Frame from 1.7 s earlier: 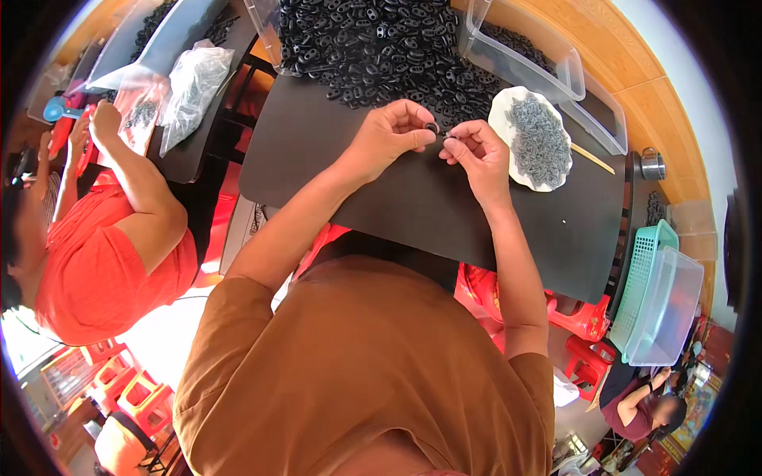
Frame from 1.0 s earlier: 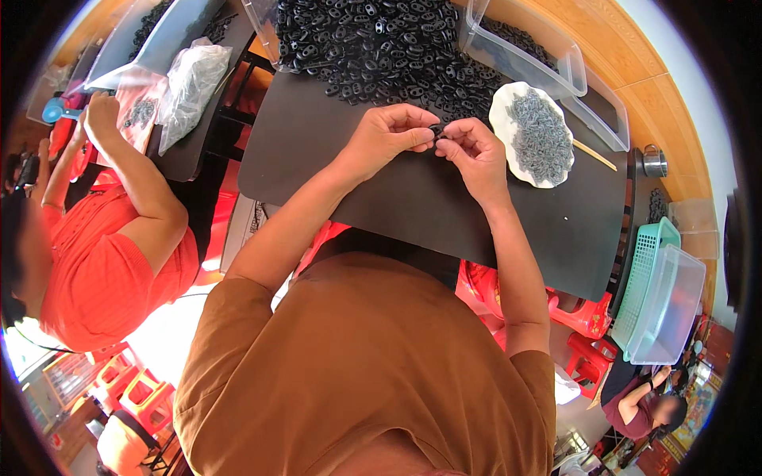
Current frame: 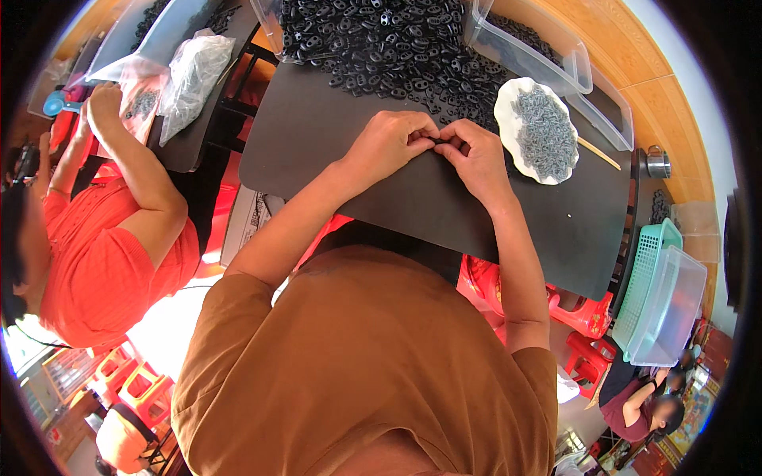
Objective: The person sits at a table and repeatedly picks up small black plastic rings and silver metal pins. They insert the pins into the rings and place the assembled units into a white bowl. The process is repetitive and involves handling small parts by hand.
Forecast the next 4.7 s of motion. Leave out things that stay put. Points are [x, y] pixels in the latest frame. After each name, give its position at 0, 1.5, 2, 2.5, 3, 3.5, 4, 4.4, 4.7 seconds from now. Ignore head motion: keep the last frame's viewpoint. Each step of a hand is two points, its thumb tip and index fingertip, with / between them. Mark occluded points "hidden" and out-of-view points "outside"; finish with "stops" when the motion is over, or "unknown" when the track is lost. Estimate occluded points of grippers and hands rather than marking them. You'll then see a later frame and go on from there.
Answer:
black oval plastic shell: [438, 140] [436, 140] [434, 140] [434, 138] [437, 139] [545, 22] hidden hidden hidden
right hand: [440, 148]/[443, 138] [440, 146]/[443, 140] [439, 144]/[440, 139] [439, 144]/[441, 140] [441, 145]/[448, 143] [551, 48]/[555, 38] [558, 52]/[560, 42] [501, 53]/[496, 42] [554, 44]/[553, 37]

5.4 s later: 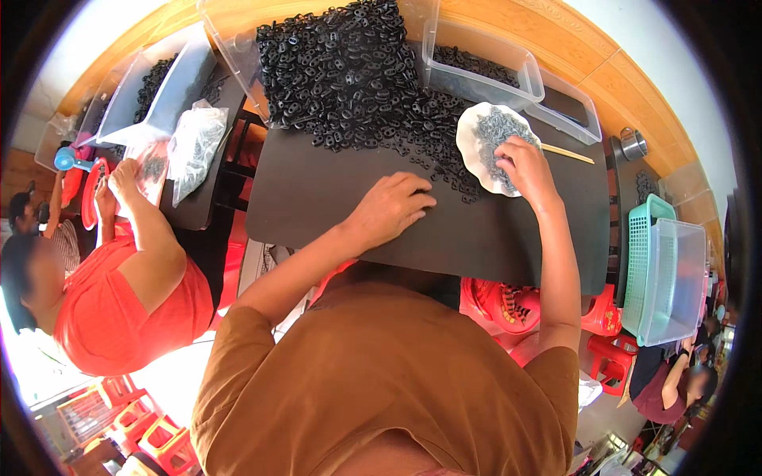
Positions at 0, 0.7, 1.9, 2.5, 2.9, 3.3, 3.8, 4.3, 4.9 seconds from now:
silver metal pin: hidden hidden [496, 136] [422, 134] [426, 139] [424, 141] stops
left hand: [418, 212]/[430, 200] [415, 160]/[416, 154] [418, 140]/[424, 132] [416, 141]/[418, 133] [418, 144]/[418, 135] [419, 147]/[418, 138] [419, 148]/[419, 140] stops
right hand: [500, 163]/[501, 156] [500, 148]/[504, 147] [497, 141]/[494, 132] [424, 139]/[424, 135] [431, 140]/[431, 136] [428, 144]/[429, 142] [429, 143]/[430, 141] [429, 144]/[429, 142] [433, 149]/[430, 144]

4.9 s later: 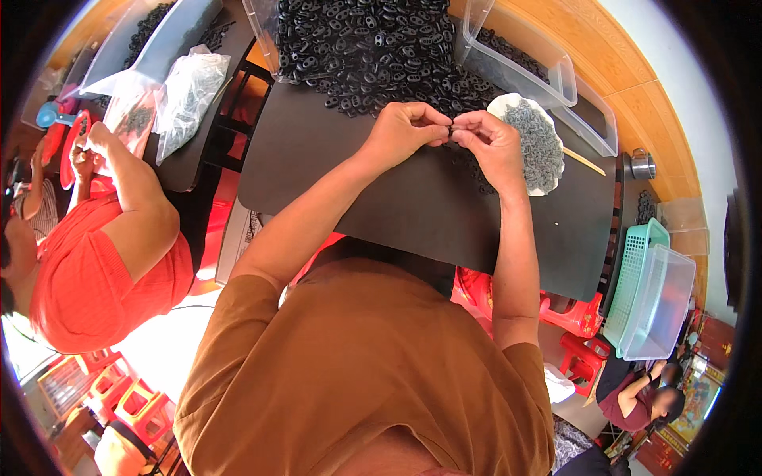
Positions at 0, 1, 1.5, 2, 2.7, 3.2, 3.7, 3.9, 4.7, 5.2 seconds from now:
small black plastic ring: [451, 130] [453, 125] [451, 128] [453, 122] [421, 150] [422, 147] [426, 140] [427, 135] [419, 144] [417, 145]
black oval plastic shell: hidden hidden hidden hidden hidden [383, 111] [421, 131] [418, 128] [417, 132] [419, 137]
left hand: [445, 130]/[445, 125] [445, 127]/[445, 123] [444, 128]/[444, 124] [443, 121]/[444, 118] [368, 104]/[369, 91] [376, 119]/[383, 106] [416, 136]/[415, 124] [411, 128]/[412, 118] [408, 138]/[412, 125] [411, 142]/[415, 132]
right hand: [457, 131]/[456, 125] [465, 121]/[461, 121] [457, 123]/[459, 130] [462, 118]/[458, 120] [423, 154]/[427, 151] [424, 151]/[426, 147] [429, 140]/[429, 137] [430, 140]/[430, 136] [421, 148]/[424, 144] [418, 150]/[428, 140]

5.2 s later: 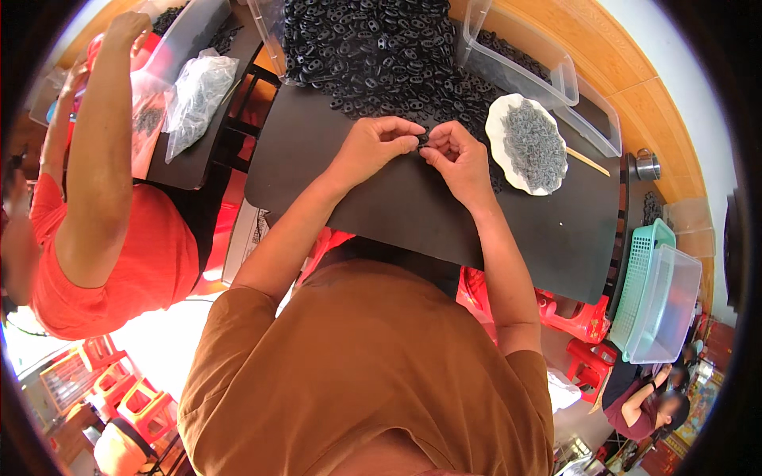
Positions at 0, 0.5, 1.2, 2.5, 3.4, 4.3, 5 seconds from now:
left hand: [415, 143]/[419, 133] [418, 145]/[423, 135] [428, 151]/[430, 144] [416, 144]/[417, 142] [421, 135]/[426, 131] [388, 117]/[391, 106] [422, 135]/[422, 130]
right hand: [423, 151]/[432, 141] [427, 149]/[433, 140] [441, 152]/[442, 145] [428, 148]/[430, 143] [433, 142]/[433, 131] [511, 127]/[514, 116] [520, 146]/[518, 140]

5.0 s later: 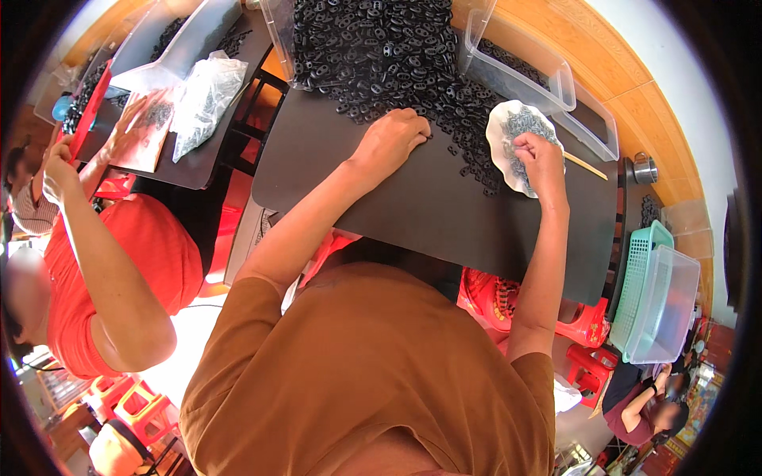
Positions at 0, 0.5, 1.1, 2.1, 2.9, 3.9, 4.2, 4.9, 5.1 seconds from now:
small black plastic ring: hidden [436, 131] [465, 127] [507, 134] [509, 132] [484, 125] [481, 127] stops
silver metal pin: hidden hidden hidden [510, 132] [520, 130] [487, 123] [482, 127] stops
left hand: [424, 139]/[424, 134] [431, 132]/[431, 128] [461, 129]/[462, 127] [507, 130]/[504, 131] [509, 129]/[508, 131] [481, 117]/[481, 117] [475, 130]/[475, 130] stops
right hand: [519, 150]/[517, 144] [482, 127]/[478, 124] [506, 134]/[503, 128] [512, 131]/[516, 129] [521, 130]/[525, 127] [489, 129]/[488, 122] [482, 134]/[483, 128] stops

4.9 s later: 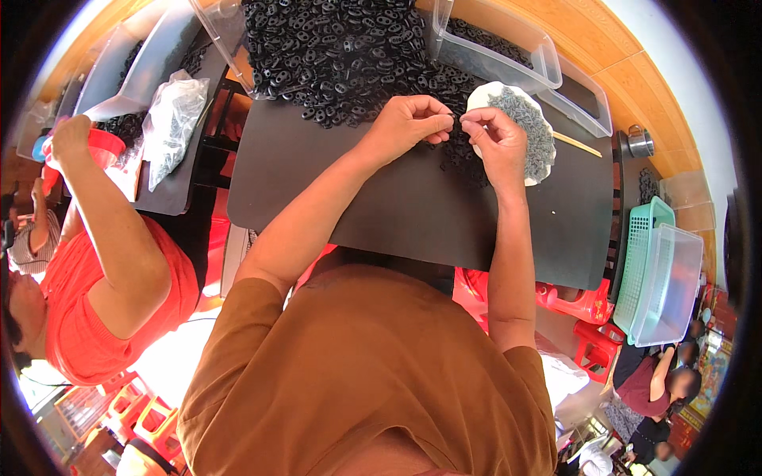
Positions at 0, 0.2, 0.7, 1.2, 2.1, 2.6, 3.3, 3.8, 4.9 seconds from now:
small black plastic ring: [456, 119] [456, 121] [455, 122] [456, 124] [455, 124] [454, 132] [455, 122] [453, 124] [430, 130]
left hand: [449, 120]/[450, 120] [450, 121]/[452, 121] [451, 122]/[449, 124] [451, 125]/[449, 127] [450, 123]/[450, 125] [450, 133]/[449, 133] [448, 122]/[449, 124] [449, 123]/[449, 124] [377, 108]/[378, 97]
right hand: [463, 122]/[465, 120] [462, 124]/[464, 121] [462, 124]/[463, 121] [461, 128]/[463, 121] [463, 126]/[463, 122] [458, 134]/[462, 132] [461, 126]/[465, 123] [461, 126]/[463, 127] [434, 133]/[435, 134]

